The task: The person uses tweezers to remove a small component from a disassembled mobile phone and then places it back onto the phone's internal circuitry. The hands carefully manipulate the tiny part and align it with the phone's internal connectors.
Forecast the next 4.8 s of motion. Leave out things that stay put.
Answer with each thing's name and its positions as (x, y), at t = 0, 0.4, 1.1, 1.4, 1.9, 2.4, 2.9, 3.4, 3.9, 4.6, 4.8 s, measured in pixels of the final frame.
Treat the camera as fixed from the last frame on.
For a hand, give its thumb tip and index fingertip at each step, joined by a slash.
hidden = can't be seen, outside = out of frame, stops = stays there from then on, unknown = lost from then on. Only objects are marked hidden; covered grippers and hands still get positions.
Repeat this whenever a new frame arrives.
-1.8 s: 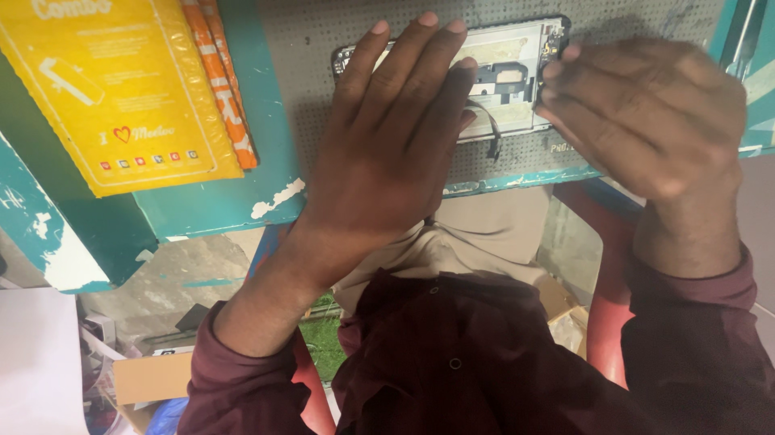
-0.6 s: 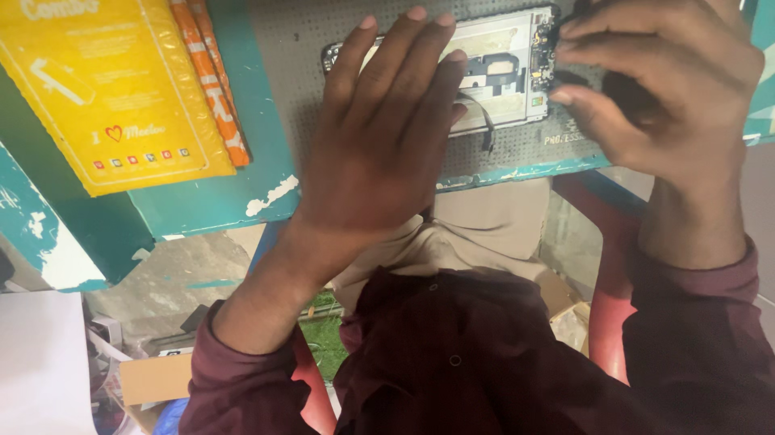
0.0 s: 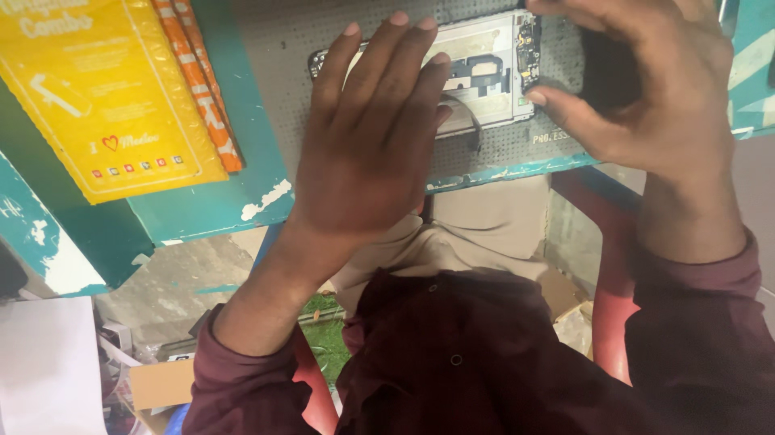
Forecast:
small black circuit board: (528, 53) (530, 58) (524, 57) (521, 53) (524, 54) (530, 56) (529, 59) (530, 55) (526, 70) (528, 63) (528, 61)
right hand: (512, 79)/outside (506, 83)/outside (514, 98)/(527, 51) (499, 89)/(508, 61) (506, 99)/(523, 64) (579, 48)/(529, 59) (562, 95)/(557, 86) (515, 92)/(521, 67) (503, 94)/(512, 39) (529, 89)/(540, 63) (531, 83)/(535, 63)

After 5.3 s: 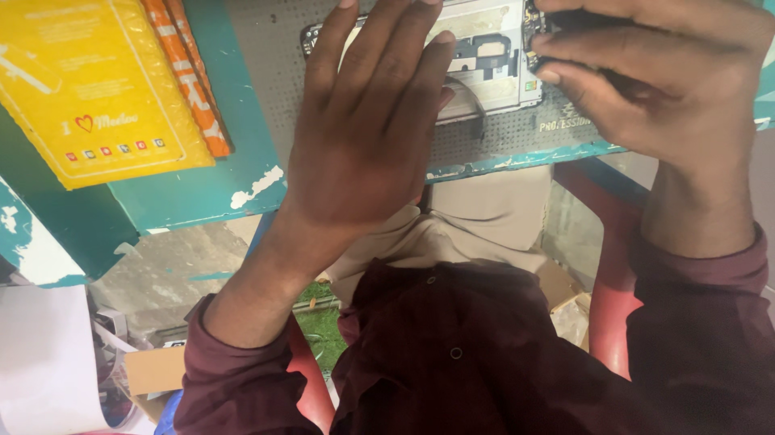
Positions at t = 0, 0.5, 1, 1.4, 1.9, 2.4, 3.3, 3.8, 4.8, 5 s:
small black circuit board: (533, 31) (539, 34) (540, 37) (536, 36) (534, 37) (535, 39) (537, 42) (533, 49) (599, 51) (574, 40)
disassembled mobile phone: (424, 60) (424, 60) (424, 60) (424, 60) (424, 60) (424, 60) (424, 60) (423, 69) (465, 68) (461, 73)
left hand: (450, 96)/(442, 48) (446, 94)/(446, 46) (446, 97)/(445, 50) (445, 96)/(444, 48) (444, 96)/(443, 49) (450, 96)/(443, 51) (450, 99)/(445, 54) (473, 135)/(453, 53) (451, 145)/(499, 45) (460, 159)/(498, 36)
right hand: (533, 63)/(538, 40) (555, 76)/(562, 54) (560, 72)/(564, 57) (554, 73)/(563, 56) (527, 66)/(526, 47) unknown

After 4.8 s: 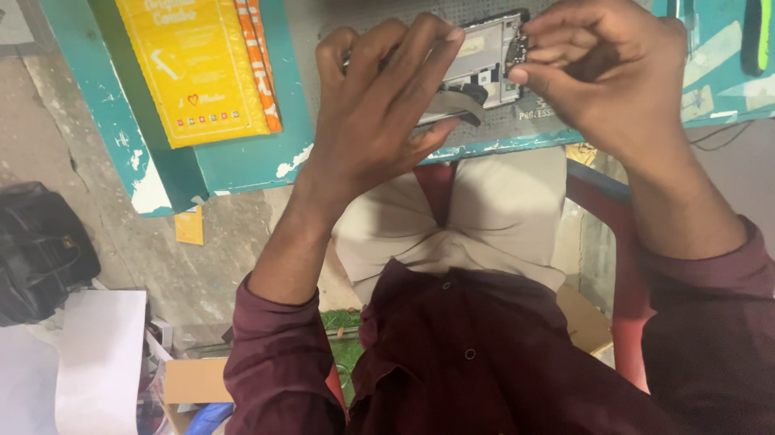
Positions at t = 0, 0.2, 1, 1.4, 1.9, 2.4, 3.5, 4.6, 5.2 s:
small black circuit board: (517, 51) (507, 48) (488, 73) (497, 70) (491, 60) (490, 61) (488, 61) (516, 45) (530, 37)
disassembled mobile phone: (434, 70) (427, 71) (397, 82) (399, 72) stops
left hand: (432, 134)/(440, 43) (436, 142)/(438, 37) (493, 44)/(484, 34) (490, 36)/(475, 47) (477, 20)/(470, 33) (476, 44)/(470, 52) (483, 45)/(490, 32) (489, 6)/(485, 30) (493, 12)/(480, 40)
right hand: (507, 62)/(527, 22) (504, 66)/(510, 21) (504, 88)/(531, 35) (504, 92)/(538, 34) (506, 94)/(525, 65) (491, 90)/(505, 63) (494, 97)/(506, 66) (550, 56)/(551, 68) (567, 44)/(559, 63)

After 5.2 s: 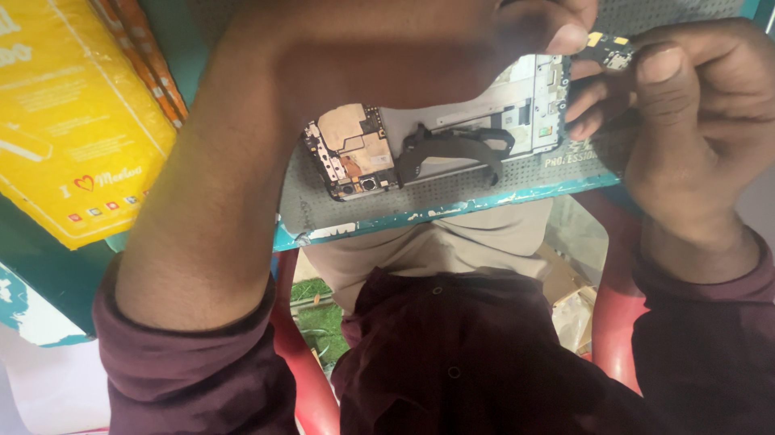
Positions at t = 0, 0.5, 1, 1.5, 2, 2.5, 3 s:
small black circuit board: (609, 52) (614, 39) (603, 56) (585, 73) (577, 69) (572, 87) (564, 96)
left hand: (566, 18)/(530, 48) (578, 9)/(551, 50) (562, 15)/(554, 35) (535, 41)/(566, 45) (545, 17)/(537, 46) (553, 23)/(544, 64) (564, 17)/(563, 56)
right hand: (661, 67)/(633, 81) (654, 64)/(650, 57) (619, 99)/(635, 83) (610, 99)/(628, 92) (583, 112)/(612, 59) (577, 132)/(617, 39) (568, 141)/(618, 51)

